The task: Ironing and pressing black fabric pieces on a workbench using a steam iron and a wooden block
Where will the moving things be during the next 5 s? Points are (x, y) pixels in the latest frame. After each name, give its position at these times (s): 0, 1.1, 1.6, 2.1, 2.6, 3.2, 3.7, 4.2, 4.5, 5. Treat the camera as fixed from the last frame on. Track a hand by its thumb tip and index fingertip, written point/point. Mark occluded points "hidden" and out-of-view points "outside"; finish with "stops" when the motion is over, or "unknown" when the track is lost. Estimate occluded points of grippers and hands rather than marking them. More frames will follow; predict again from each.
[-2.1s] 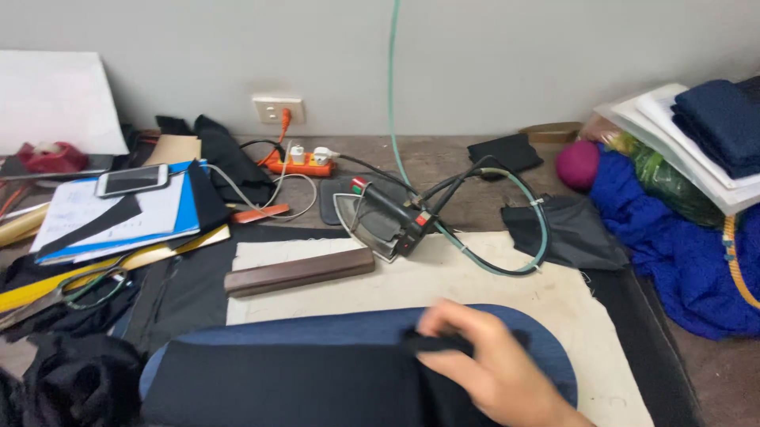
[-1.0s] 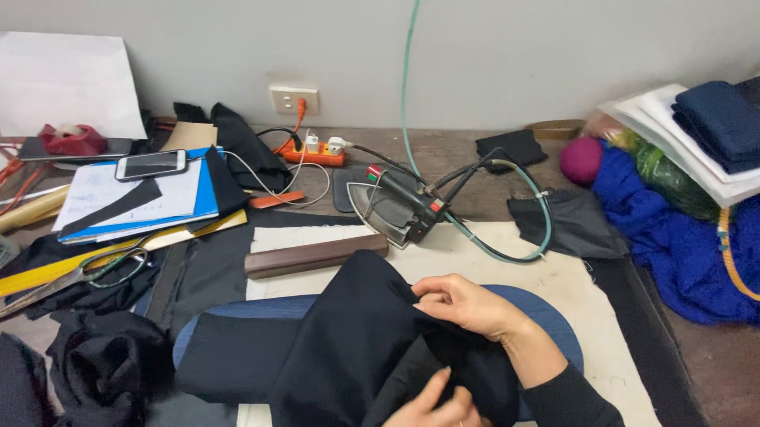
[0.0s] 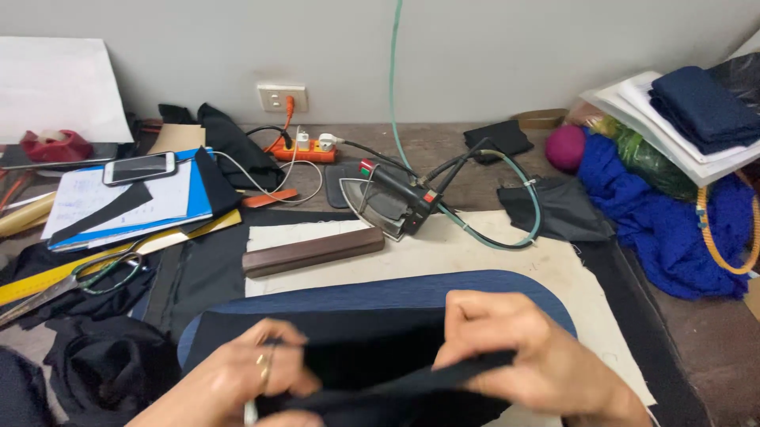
black trouser fabric piece: (362, 362) (235, 390) (397, 367) (490, 395) (368, 361) (340, 354) (404, 354) (383, 344) stops
right hand: (442, 379)/(438, 376) (577, 400)/(568, 404) (534, 314)/(530, 324) (539, 364)/(539, 368) (509, 313)/(523, 326) (513, 312)/(528, 321) (510, 335)/(493, 296) (496, 325)/(479, 286) (480, 267)/(471, 234) (364, 181)/(381, 178)

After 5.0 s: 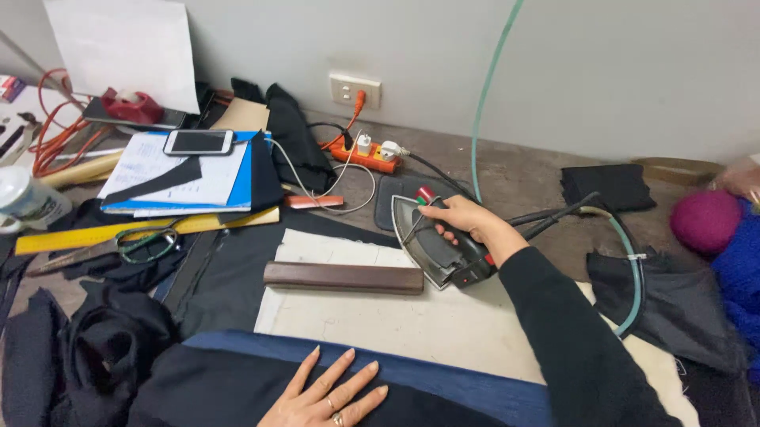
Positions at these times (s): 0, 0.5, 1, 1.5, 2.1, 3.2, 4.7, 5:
black trouser fabric piece: (255, 391) (255, 391) outside (332, 421) outside (331, 410) (327, 424) outside
steam iron: (445, 243) (580, 344) outside (495, 425) (399, 410) (536, 289) (437, 222) (437, 222)
brown wooden block: (343, 279) (343, 279) (343, 279) (343, 279) (343, 279) (343, 279) (420, 385) (428, 422)
left hand: (366, 415)/(386, 385) (341, 387)/(348, 361) (269, 354)/(224, 346) (254, 339)/(210, 338) (229, 325)/(195, 334) (238, 329)/(217, 331) (230, 328)/(202, 336) (230, 325)/(201, 335)
right hand: (422, 209)/(445, 206) (572, 318)/(599, 338) outside outside/(517, 408) (353, 413)/(427, 389) (504, 241)/(546, 271) outside/(448, 364) outside/(454, 408)

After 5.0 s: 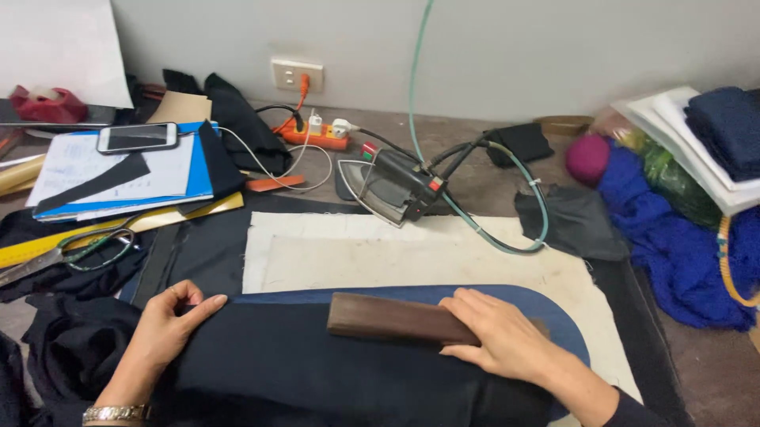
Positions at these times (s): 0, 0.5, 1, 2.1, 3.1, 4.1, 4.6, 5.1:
black trouser fabric piece: (338, 370) (348, 364) (350, 360) (369, 343) (355, 372) (320, 257) (323, 314) (324, 345)
brown wooden block: (427, 323) (518, 312) (358, 285) (211, 245) stops
left hand: (224, 300)/(196, 314) (223, 300)/(204, 299) (336, 314)/(329, 272) (403, 401)/(387, 370) (433, 368)/(449, 347) outside unknown
right hand: (445, 354)/(444, 311) (528, 349)/(536, 312) (384, 307)/(380, 264) outside (514, 370)/(497, 285) (582, 98)/(577, 114) unknown

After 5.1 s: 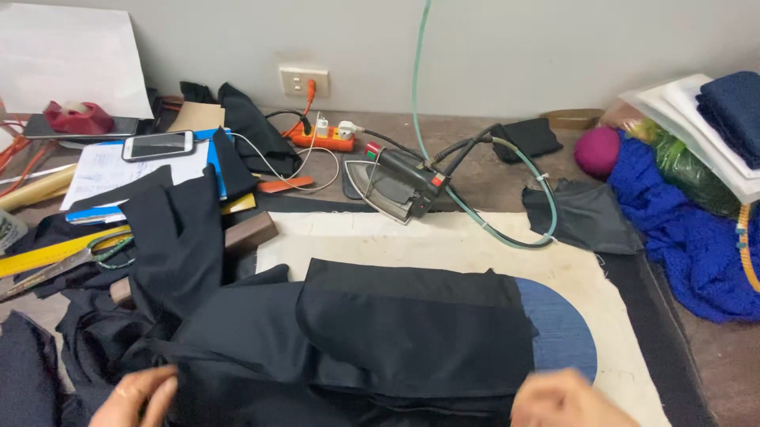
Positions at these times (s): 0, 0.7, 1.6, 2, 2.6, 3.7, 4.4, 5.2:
black trouser fabric piece: (332, 338) (342, 335) (275, 324) (273, 322) (247, 324) stops
left hand: (177, 384)/(179, 373) (222, 298)/(213, 306) (146, 324)/(144, 334) (184, 351)/(189, 326) (317, 364)/(319, 345) unknown

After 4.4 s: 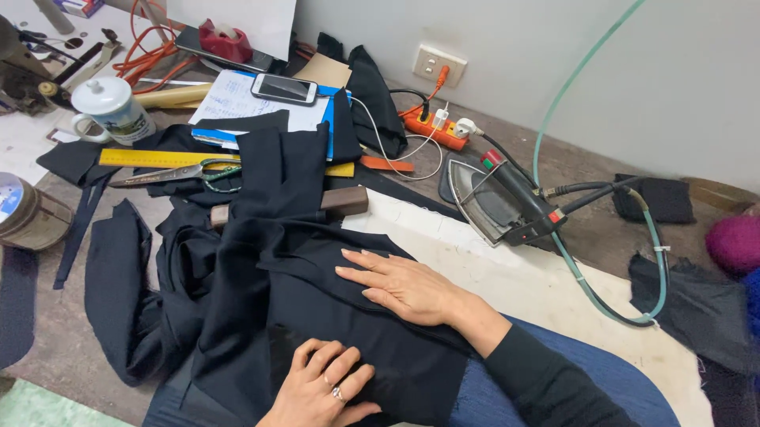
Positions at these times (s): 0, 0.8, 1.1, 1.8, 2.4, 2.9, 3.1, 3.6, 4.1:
steam iron: (505, 204) (505, 204) (505, 204) (505, 204) (514, 208) (562, 350) (561, 379) (526, 377) (514, 374)
left hand: (387, 402)/(372, 367) (321, 319)/(316, 311) (418, 355)/(424, 312) (458, 358)/(459, 309) (459, 342)/(463, 307) (443, 376)/(446, 329) (426, 354)/(428, 322) (401, 352)/(412, 308) (356, 327)/(367, 285)
right hand: (368, 291)/(340, 270) (410, 267)/(389, 244) (442, 347)/(426, 299) (543, 219)/(547, 202) (501, 178)/(521, 197) (567, 316)/(560, 317) (565, 358)/(591, 374) (520, 367)/(554, 374) (500, 359)/(525, 363)

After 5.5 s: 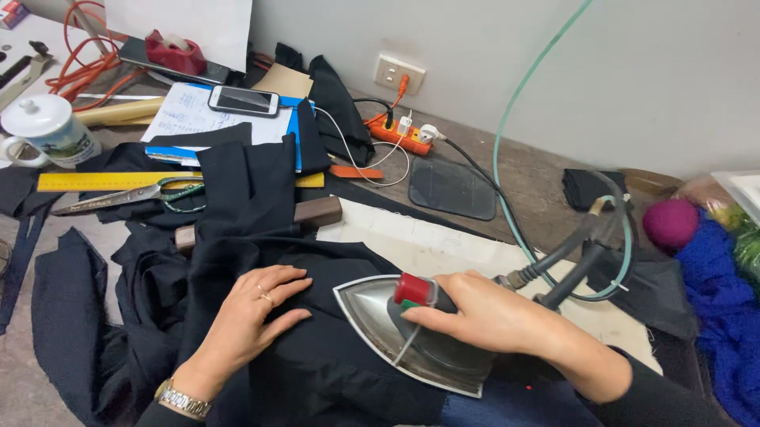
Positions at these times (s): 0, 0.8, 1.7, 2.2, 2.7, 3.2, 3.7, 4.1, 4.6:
steam iron: (425, 332) (426, 330) (424, 333) (334, 301) (328, 308) (396, 316) (484, 355) (576, 385) (650, 358)
brown wooden block: (303, 215) (303, 215) (303, 215) (303, 215) (303, 215) (277, 215) (292, 189) (360, 238) (374, 316)
left hand: (307, 313)/(311, 278) (253, 296)/(264, 275) (273, 294)/(283, 275) (195, 319)/(210, 301) (119, 250)/(134, 241) (308, 208)/(312, 201) (302, 206)/(301, 178) (379, 277)/(424, 226) (429, 373)/(459, 321)
right hand: (405, 313)/(447, 322) (407, 317)/(442, 316) (408, 318)/(440, 313) (297, 284)/(349, 274) (299, 300)/(348, 289) (391, 324)/(418, 301) (480, 357)/(502, 340) (579, 378)/(585, 364) (644, 300)/(636, 306)

